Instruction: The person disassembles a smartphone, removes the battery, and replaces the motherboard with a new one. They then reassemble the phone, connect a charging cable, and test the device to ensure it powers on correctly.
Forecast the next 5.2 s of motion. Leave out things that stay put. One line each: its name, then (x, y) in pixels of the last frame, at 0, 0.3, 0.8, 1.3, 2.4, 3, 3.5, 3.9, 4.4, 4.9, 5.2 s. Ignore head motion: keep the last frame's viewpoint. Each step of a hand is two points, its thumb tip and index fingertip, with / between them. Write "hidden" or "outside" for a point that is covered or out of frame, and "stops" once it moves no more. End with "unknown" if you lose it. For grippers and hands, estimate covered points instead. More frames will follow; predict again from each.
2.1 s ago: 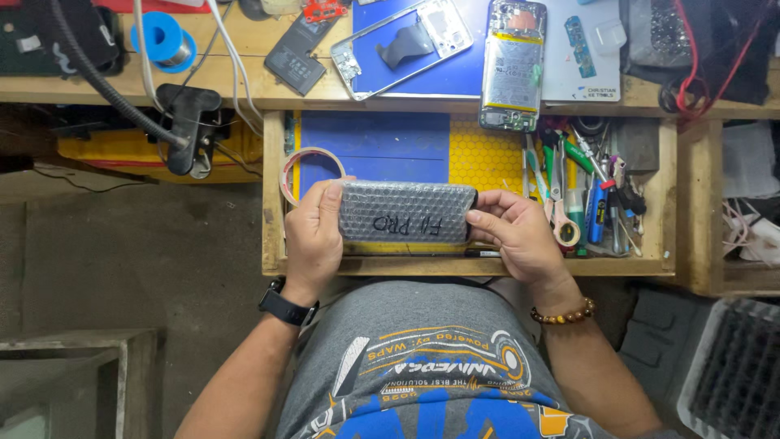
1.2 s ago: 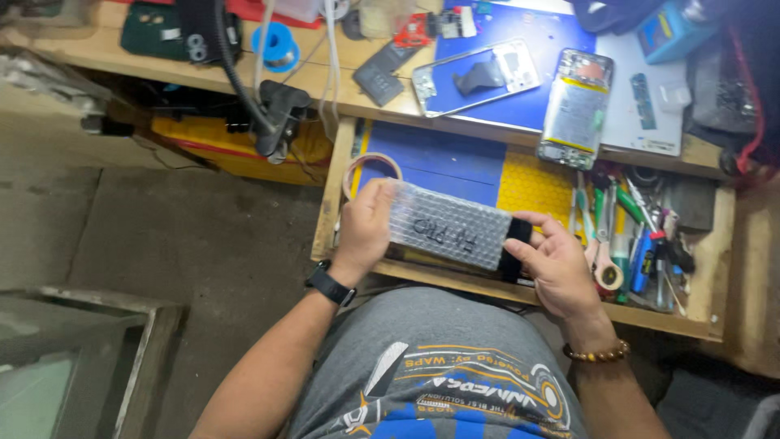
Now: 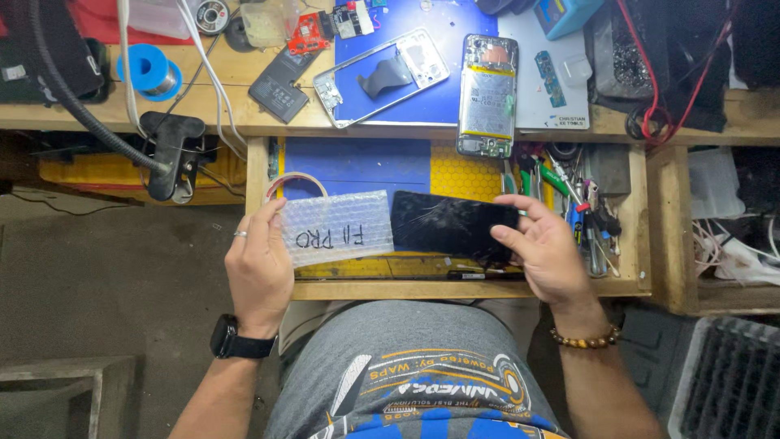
bubble wrap sleeve marked F11 PRO: (334, 228) (375, 238) (339, 230) stops
cracked phone screen assembly with battery: (455, 226) (460, 216) (436, 222) (432, 226) (435, 210) (404, 212) (404, 223) (391, 223) (386, 223) (382, 221) (398, 234)
dark phone back cover: (455, 228) (460, 216) (445, 218) (448, 216) (460, 223) (458, 212) stops
small SIM card tray: hidden hidden hidden hidden hidden hidden (470, 231) (460, 231) (444, 206) (429, 184) (429, 184)
left hand: (277, 218)/(279, 199) (340, 229)/(335, 205) (417, 264)/(420, 206) (413, 256)/(427, 205) (410, 225)/(414, 204) (368, 220)/(406, 213) (366, 223)/(409, 220) (381, 241)/(393, 219) (377, 243)/(388, 216) (374, 244)/(383, 223) (380, 245)/(393, 233)
right hand: (498, 232)/(497, 202) (510, 222)/(507, 193) (466, 219)/(471, 185) (458, 253)/(473, 191) (483, 228)/(488, 188) (494, 235)/(494, 204) (480, 237)/(485, 205) (464, 221)/(470, 194) (447, 199)/(448, 188) (431, 232)/(428, 212) (410, 254)/(408, 243)

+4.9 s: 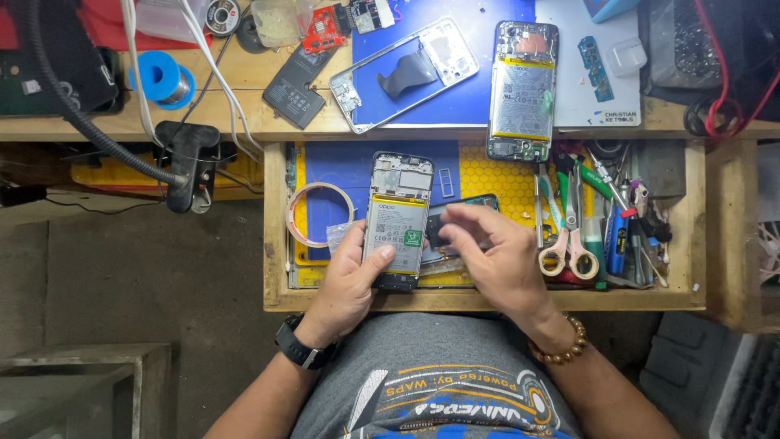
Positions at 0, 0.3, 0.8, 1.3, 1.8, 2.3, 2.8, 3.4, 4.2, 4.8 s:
cracked phone screen assembly with battery: (397, 222) (414, 235) (417, 246) (419, 250) (415, 252) (388, 231) (389, 235) (392, 238) (392, 237) (406, 233)
green motherboard with copper foil: (483, 207) (483, 207) (483, 207) (483, 207) (483, 207) (483, 207) (483, 207) (487, 219) (495, 217) (507, 227)
left hand: (389, 246)/(398, 223) (395, 247)/(409, 233) (409, 256)/(414, 249) (408, 262)/(414, 249) (411, 260)/(415, 245) (382, 241)/(388, 227) (384, 243)/(390, 227) (385, 245)/(393, 233) (386, 245)/(392, 233) (405, 243)/(382, 208)
right hand: (449, 233)/(446, 211) (427, 255)/(425, 243) (430, 257)/(428, 247) (433, 251)/(429, 248) (436, 261)/(426, 250) (506, 244)/(518, 213) (469, 246)/(503, 211) (475, 245)/(492, 236) (508, 230)/(506, 223) (535, 235)/(529, 228)

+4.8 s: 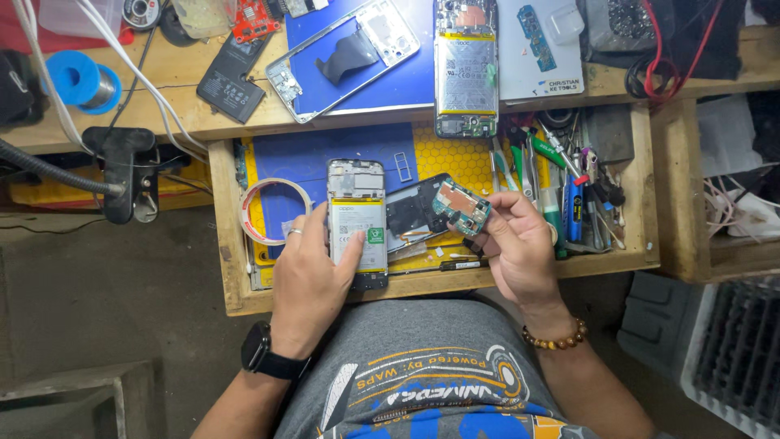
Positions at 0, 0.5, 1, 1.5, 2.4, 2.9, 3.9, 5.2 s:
cracked phone screen assembly with battery: (358, 224) (367, 225) (366, 221) (366, 221) (366, 221) (366, 221) (365, 220) (346, 239)
green motherboard with copper foil: (462, 207) (435, 232) (402, 228) (385, 226) (335, 208) (395, 235) (427, 223) (436, 221)
tiny gray phone component: hidden hidden (418, 238) (420, 245) (612, 201) hidden hidden hidden
left hand: (359, 234)/(331, 202) (373, 235)/(365, 205) (392, 243)/(394, 246) (382, 231)/(391, 245) (336, 224)/(339, 212) (372, 253)/(372, 227) (393, 245)/(348, 196) (321, 233)/(369, 206)
right hand: (490, 212)/(484, 205) (467, 228)/(457, 218) (434, 239)/(428, 238) (434, 242)/(423, 240) (625, 203)/(624, 203) (454, 250)/(455, 216) (446, 230)/(447, 202) (461, 234)/(455, 219)

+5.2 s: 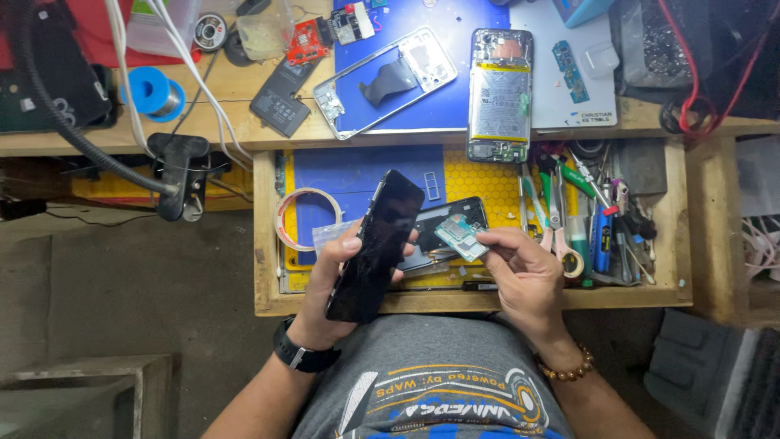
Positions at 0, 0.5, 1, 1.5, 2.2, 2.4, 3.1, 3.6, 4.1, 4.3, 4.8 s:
cracked phone screen assembly with battery: (375, 246) (362, 235) (372, 240) (385, 217) (383, 212) (386, 211) (392, 219) (392, 227) (392, 246) stops
green motherboard with copper foil: (462, 237) (457, 237) (457, 245) (455, 244) (454, 248) (453, 248) (450, 249) (456, 248) (479, 240) (478, 238) (444, 201)
left hand: (353, 238)/(398, 217) (332, 215)/(397, 209) (356, 228)/(384, 202) (371, 193)/(386, 178) (369, 190)/(383, 178) (371, 186)/(388, 176) (378, 200)/(390, 181) (387, 218)/(379, 184) (395, 247)/(380, 193) (393, 248)/(375, 194) (392, 256)/(376, 201)
right hand: (485, 251)/(481, 236) (480, 252)/(477, 239) (474, 260)/(475, 245) (474, 259)/(474, 246) (472, 260)/(471, 248) (471, 260)/(469, 248) (474, 264)/(468, 250) (483, 253)/(478, 240) (499, 231)/(490, 218) (494, 226)/(487, 206) (456, 215)/(461, 187)

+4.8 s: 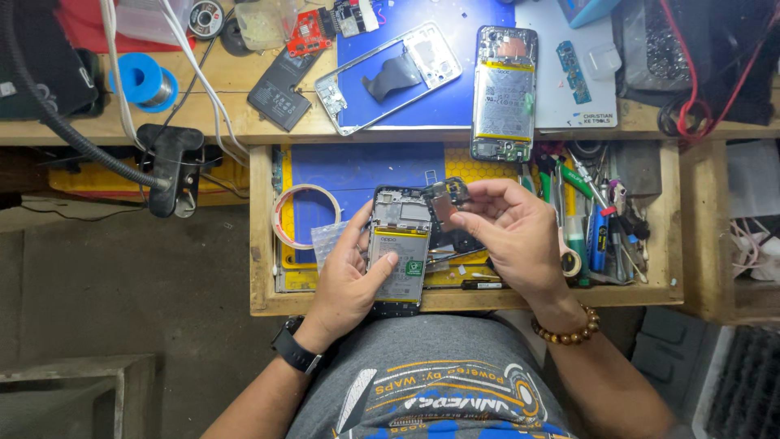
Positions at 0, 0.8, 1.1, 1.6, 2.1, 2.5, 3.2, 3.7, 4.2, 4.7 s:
cracked phone screen assembly with battery: (397, 250) (403, 255) (402, 255) (405, 257) (405, 257) (408, 258) (405, 261) (407, 261) (405, 263) (412, 264)
green motherboard with copper foil: (447, 201) (423, 202) (427, 202) (410, 211) (412, 215) (413, 216) (413, 230) (417, 234) (413, 233) (419, 240)
left hand: (394, 256)/(379, 200) (401, 264)/(387, 202) (400, 265)/(386, 205) (401, 265)/(387, 203) (402, 265)/(386, 203) (406, 261)/(383, 193) (383, 224)/(402, 213) (387, 232)/(404, 221) (382, 229)/(401, 219) (391, 243)/(409, 235)
right hand: (460, 216)/(465, 187) (442, 204)/(442, 196) (451, 203)/(448, 195) (431, 209)/(433, 198) (436, 215)/(436, 206) (436, 216)/(437, 207) (461, 217)/(450, 202) (459, 234)/(447, 221) (461, 223)/(455, 215) (441, 229)/(448, 233)

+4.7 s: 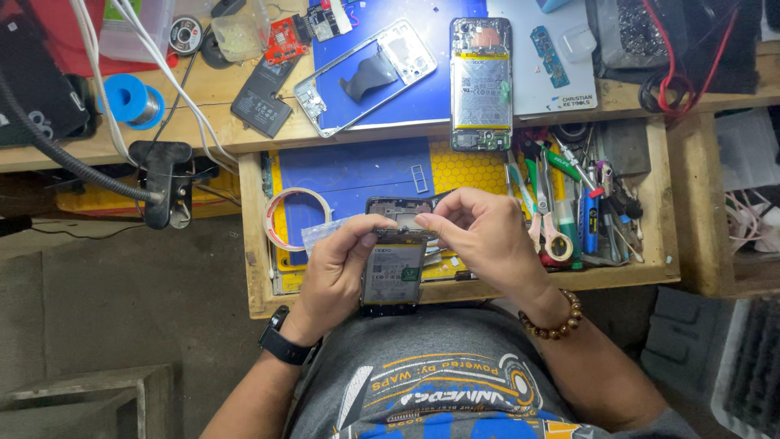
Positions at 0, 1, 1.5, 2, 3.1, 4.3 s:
green motherboard with copper foil: (401, 230) (393, 217) stops
left hand: (373, 235)/(390, 226) (364, 219)/(378, 194) (368, 220)/(360, 176) (364, 205)/(382, 194) (376, 226)/(386, 204) (378, 231)/(373, 195)
right hand: (423, 218)/(432, 221) (437, 222)/(433, 217) (433, 225)/(430, 213) (430, 212)/(425, 199) (418, 214)/(415, 209) (415, 215)/(414, 209)

